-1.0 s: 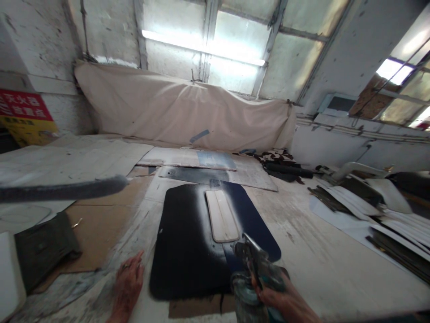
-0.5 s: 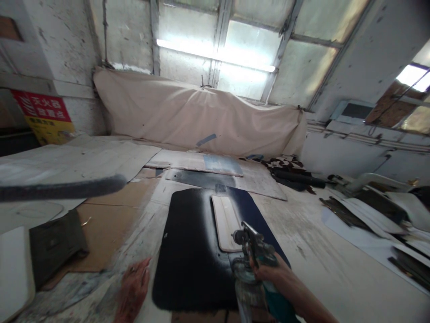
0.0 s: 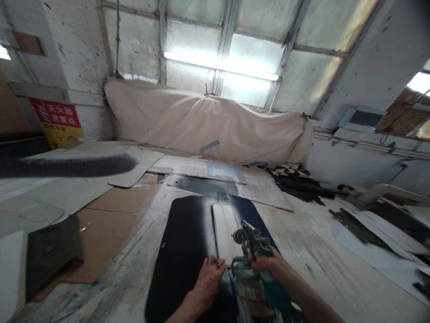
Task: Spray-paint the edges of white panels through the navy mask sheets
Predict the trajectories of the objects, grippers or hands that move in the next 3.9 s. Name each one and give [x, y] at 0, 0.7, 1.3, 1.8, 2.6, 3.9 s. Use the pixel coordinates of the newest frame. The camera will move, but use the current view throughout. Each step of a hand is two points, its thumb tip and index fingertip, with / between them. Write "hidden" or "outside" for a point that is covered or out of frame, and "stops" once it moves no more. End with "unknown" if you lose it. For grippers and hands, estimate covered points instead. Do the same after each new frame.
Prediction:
metal spray gun with paint cup: [254, 272] [249, 247] [244, 231] [240, 225] [245, 227] [257, 265]
left hand: [219, 277]/[230, 270] [224, 280]/[229, 267] [226, 272]/[227, 269] [224, 270]/[226, 270] [225, 270]/[227, 270] [224, 286]/[230, 283]
right hand: [256, 266]/[251, 260] [249, 240]/[246, 237] [241, 218]/[239, 217] [238, 208]/[235, 208] [241, 206]/[241, 206] [258, 257]/[253, 253]

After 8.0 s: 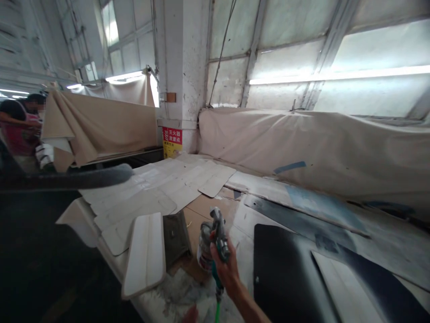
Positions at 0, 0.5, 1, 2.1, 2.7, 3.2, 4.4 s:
black mask sheet: [289, 276] [289, 276] [289, 276] [303, 286] [300, 277] [306, 277] hidden
white panel with olive flap: [349, 292] [349, 292] [349, 292] [349, 292] [360, 296] hidden [376, 263]
right hand: [213, 244]/[213, 233] [210, 258]/[222, 227] outside outside outside/[374, 315] unknown

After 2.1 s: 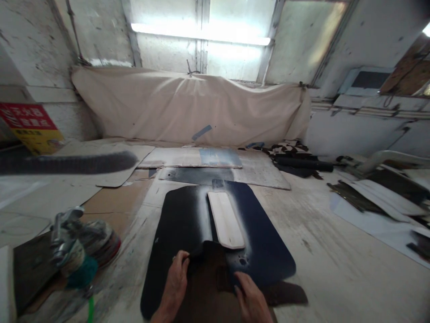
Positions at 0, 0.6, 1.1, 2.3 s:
black mask sheet: [181, 235] [179, 229] [184, 226] hidden
white panel with olive flap: [226, 219] [225, 214] hidden [233, 190]
left hand: [188, 258]/[191, 260] [181, 247]/[184, 249] [172, 239]/[174, 239] unknown
right hand: [237, 288]/[230, 274] [218, 233]/[218, 226] unknown

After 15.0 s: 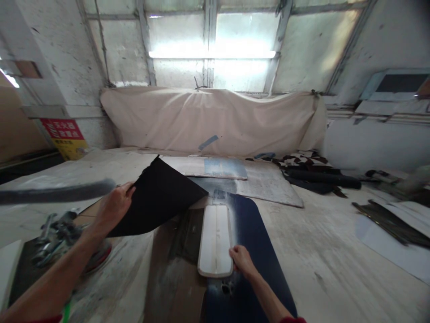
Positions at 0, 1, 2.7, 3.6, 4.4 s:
black mask sheet: [159, 199] [159, 198] [171, 244] [187, 224] [190, 226]
white panel with olive flap: [216, 240] [213, 246] [216, 236] hidden [214, 218]
left hand: [135, 188]/[137, 185] [134, 194]/[139, 190] [179, 225]/[181, 221] [195, 190]/[193, 189] [197, 189]/[195, 188]
right hand: [232, 250]/[231, 257] [205, 214]/[200, 220] [221, 234]/[218, 226] unknown

